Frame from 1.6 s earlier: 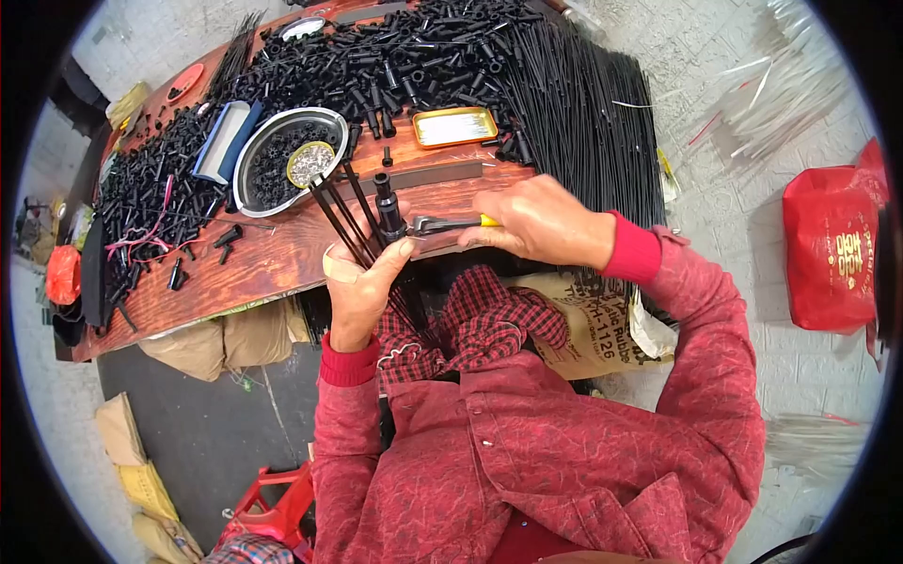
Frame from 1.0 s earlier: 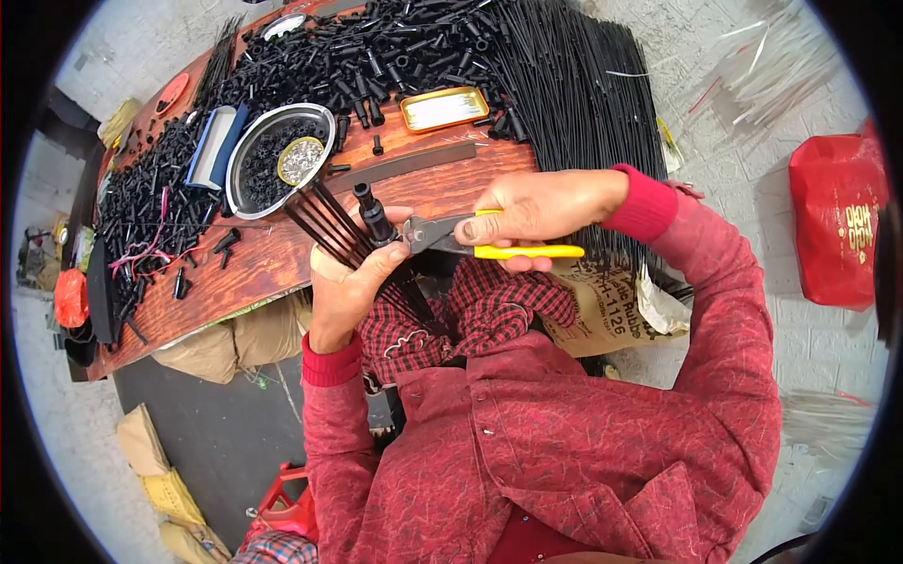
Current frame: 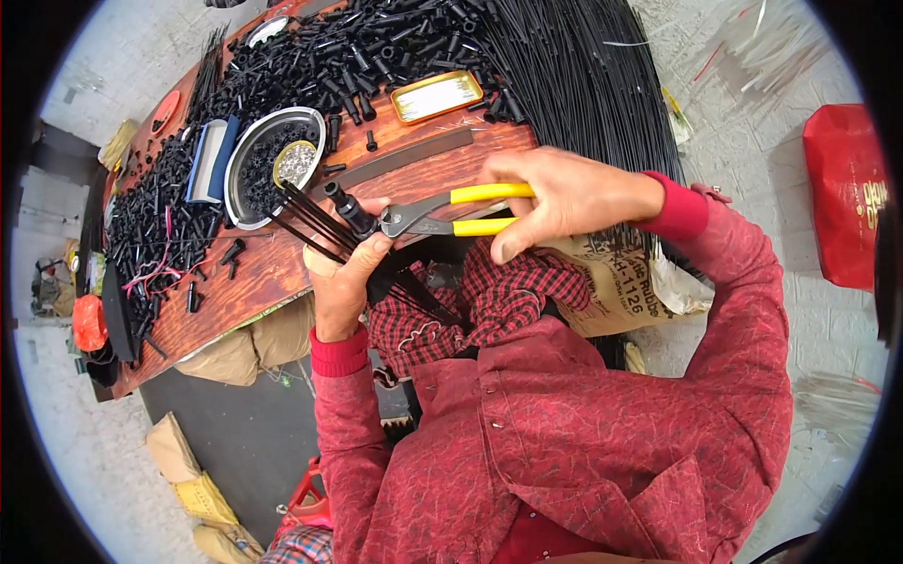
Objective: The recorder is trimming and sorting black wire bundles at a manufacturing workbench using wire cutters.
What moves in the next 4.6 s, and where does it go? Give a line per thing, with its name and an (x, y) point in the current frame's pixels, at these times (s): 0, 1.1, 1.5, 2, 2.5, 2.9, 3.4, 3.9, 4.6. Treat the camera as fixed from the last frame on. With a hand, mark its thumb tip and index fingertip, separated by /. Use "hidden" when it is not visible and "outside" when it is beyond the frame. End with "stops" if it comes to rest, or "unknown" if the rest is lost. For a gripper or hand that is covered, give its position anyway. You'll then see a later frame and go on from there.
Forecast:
yellow-handled wire cutters: (454, 211) (459, 257) (465, 207) (414, 182) (390, 160) (444, 192) (456, 219) (455, 221) (457, 257)
left hand: (389, 234)/(375, 202) (393, 263)/(386, 224) (390, 248)/(369, 193) (395, 246)/(374, 193) (396, 247)/(372, 194) (394, 244)/(363, 185) (398, 248)/(383, 209) (400, 252)/(388, 217) (389, 270)/(383, 226)
right hand: (492, 246)/(496, 208) (486, 227)/(516, 314) (497, 234)/(490, 232) (437, 233)/(434, 206) (395, 222)/(389, 189) (462, 211)/(436, 206) (497, 228)/(462, 222) (499, 226)/(456, 213) (481, 273)/(468, 286)

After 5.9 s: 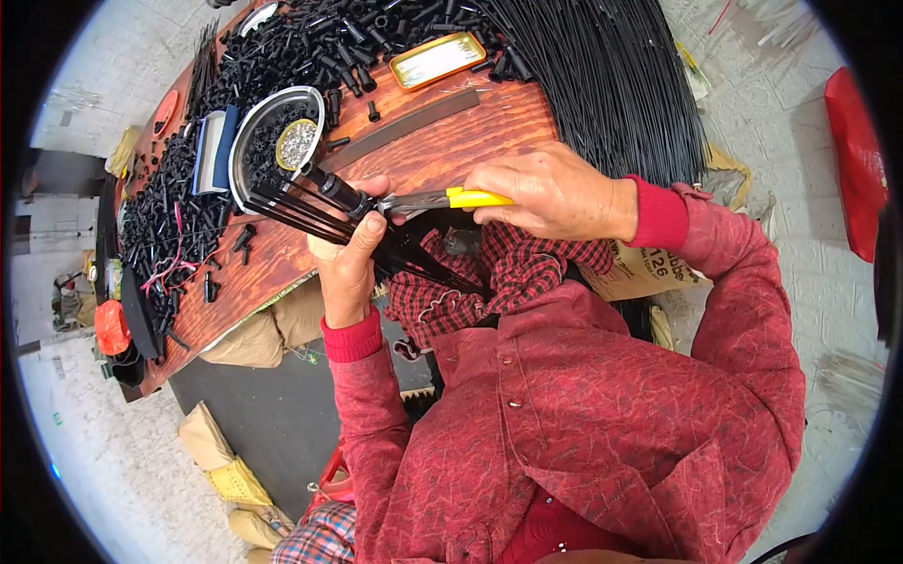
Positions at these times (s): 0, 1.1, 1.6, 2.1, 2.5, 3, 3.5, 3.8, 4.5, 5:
yellow-handled wire cutters: (449, 199) (476, 237) (455, 228) (446, 198) (460, 240) (448, 235) (441, 203) (443, 197) (429, 204) (431, 206)
left hand: (381, 216)/(370, 186) (399, 246)/(398, 200) (385, 232)/(378, 194) (377, 223)/(369, 187) (384, 240)/(384, 192) (351, 226)/(358, 181) (324, 219)/(356, 169) (317, 208)/(353, 160) (322, 213)/(351, 179) (328, 224)/(351, 188)
right hand: (492, 215)/(479, 190) (500, 199)/(542, 289) (478, 194)/(512, 273) (487, 237)/(457, 176) (484, 205)/(495, 301) (471, 263)/(476, 285) (475, 222)/(461, 224) (476, 215)/(460, 221) (477, 221)/(437, 215) (475, 226)/(448, 226)

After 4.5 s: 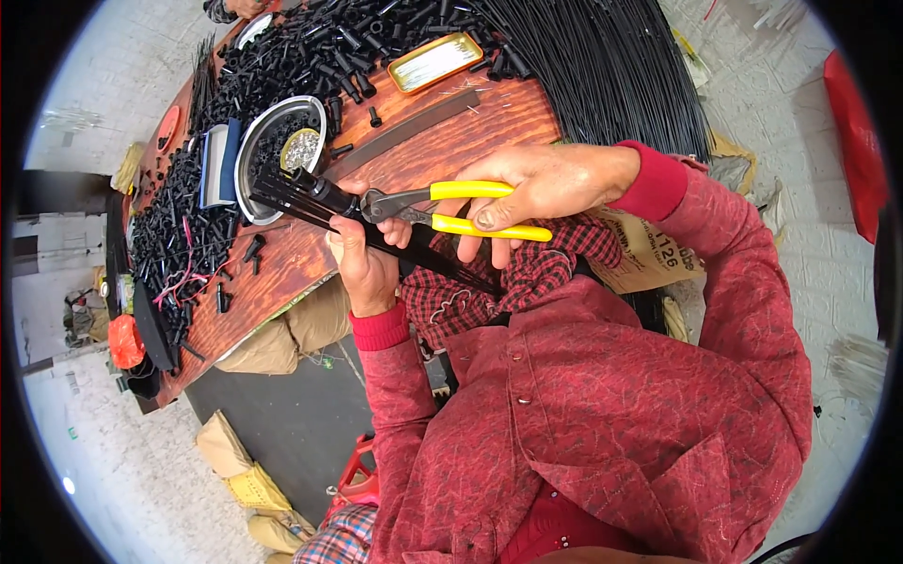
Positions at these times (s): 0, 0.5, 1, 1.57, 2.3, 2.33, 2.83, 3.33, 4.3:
yellow-handled wire cutters: (435, 206) (436, 208) (420, 227) (412, 231) (456, 79) (445, 78) (294, 149) stops
bundle of black wire ribs with plastic hub: (364, 230) (363, 236) (355, 231) (354, 233) (351, 254) (348, 258) (318, 268) stops
left hand: (329, 219)/(356, 185) (335, 230)/(356, 193) (325, 225)/(348, 192) (321, 232)/(338, 198) (312, 247)/(327, 211) (311, 253)/(326, 215) (300, 274)/(309, 236) (291, 266)/(307, 230) (291, 265)/(307, 230)
right hand: (483, 221)/(444, 216) (481, 227)/(454, 227) (447, 243)/(420, 241) (443, 244)/(415, 249) (443, 96)/(430, 115) (427, 101)/(419, 116) (311, 144)/(312, 136) (313, 141)/(316, 135) (304, 149)/(303, 142)

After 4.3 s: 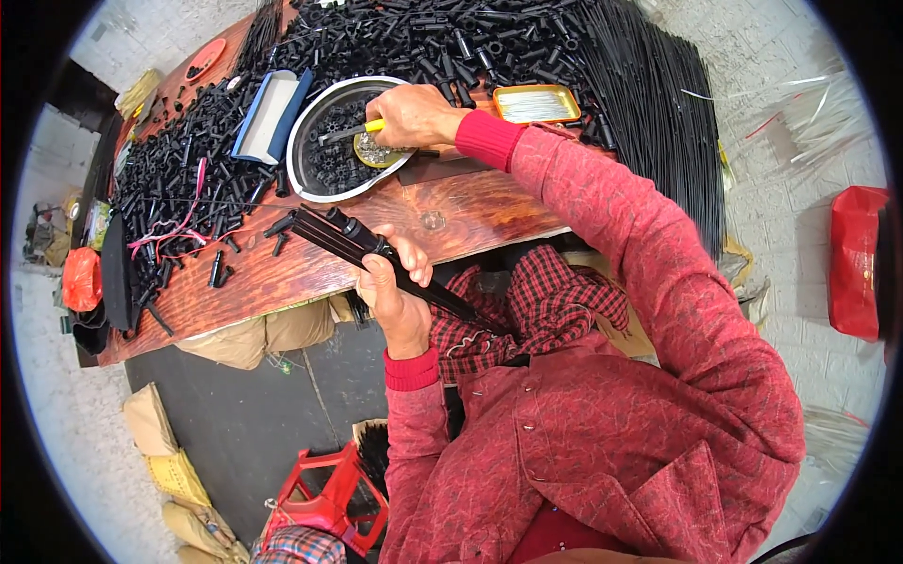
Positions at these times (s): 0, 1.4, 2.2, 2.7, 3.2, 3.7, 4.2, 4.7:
yellow-handled wire cutters: (365, 127) (411, 141) (497, 260) (521, 267) (521, 244) (524, 243) (527, 206) (516, 194)
bundle of black wire ribs with plastic hub: (388, 268) (398, 263) (430, 261) (459, 256) (461, 251) (456, 252) (482, 256) (481, 253)
left hand: (367, 260)/(387, 225) (375, 258)/(394, 219) (440, 248)/(439, 231) (491, 228)/(449, 189) (495, 227)/(457, 192) (487, 234)/(452, 197) (479, 236)/(470, 191) (486, 237)/(471, 194)
right hand: (381, 137)/(379, 129) (398, 173)/(403, 170) (491, 264)/(487, 240) (519, 250)/(525, 237) (518, 240)/(516, 222) (514, 243)/(519, 224) (506, 228)/(495, 225) (498, 218)/(492, 218)

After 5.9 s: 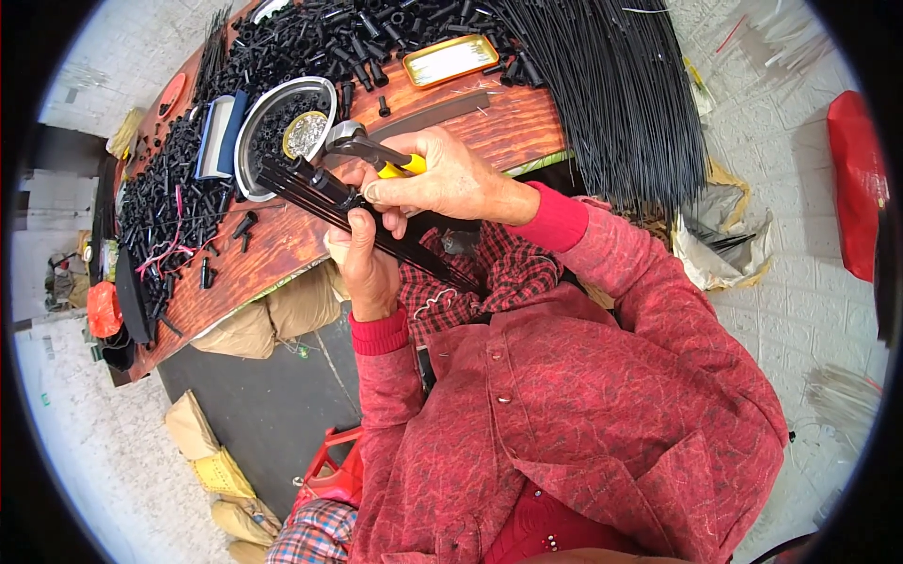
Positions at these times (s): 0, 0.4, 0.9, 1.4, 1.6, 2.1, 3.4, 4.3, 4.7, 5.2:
yellow-handled wire cutters: (392, 159) (379, 172) (399, 149) (427, 177) (424, 175) (421, 171) (406, 172) (391, 172) (418, 187) (429, 189)
bundle of black wire ribs with plastic hub: (364, 224) (365, 224) (366, 218) (359, 214) (360, 216) (362, 205) (364, 198) (358, 216) stops
left hand: (357, 212)/(358, 171) (358, 210)/(364, 184) (359, 204)/(368, 168) (354, 206)/(357, 164) (350, 204)/(356, 170) (359, 194)/(361, 165) (365, 175)/(361, 155) (340, 199)/(364, 199) (322, 204)/(352, 175) (332, 206)/(365, 207)
right hand: (373, 193)/(370, 191) (373, 194)/(376, 190) (377, 175)/(385, 191) (420, 199)/(429, 207) (422, 197)/(430, 202) (423, 191)/(438, 198) (421, 187)/(425, 172) (407, 189)/(426, 162) (377, 206)/(410, 209) (380, 211)/(415, 219)

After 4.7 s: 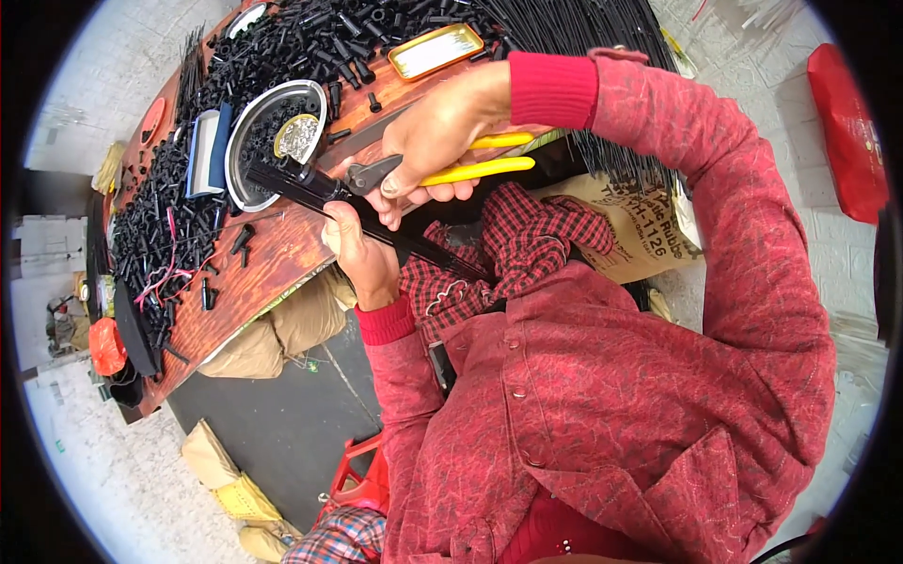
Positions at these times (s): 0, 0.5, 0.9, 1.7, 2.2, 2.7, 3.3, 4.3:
yellow-handled wire cutters: (430, 166) (442, 164) (433, 180) (421, 226) (424, 211) (434, 162) (441, 126) (441, 126)
bundle of black wire ribs with plastic hub: (356, 216) (360, 214) (359, 223) (346, 238) (353, 229) (365, 227) (345, 276) (631, 215)
left hand: (325, 201)/(352, 170) (336, 201)/(369, 200) (337, 206)/(356, 191) (304, 232)/(332, 190) (313, 217)/(337, 182) (327, 209)/(344, 180) (391, 292)/(406, 234) (452, 232)/(482, 229)
right hand: (383, 197)/(416, 197) (389, 200)/(424, 205) (385, 208)/(409, 222) (374, 230)/(399, 245) (376, 222)/(410, 233) (399, 171)/(406, 165) (450, 246)/(443, 239) (671, 229)/(642, 244)

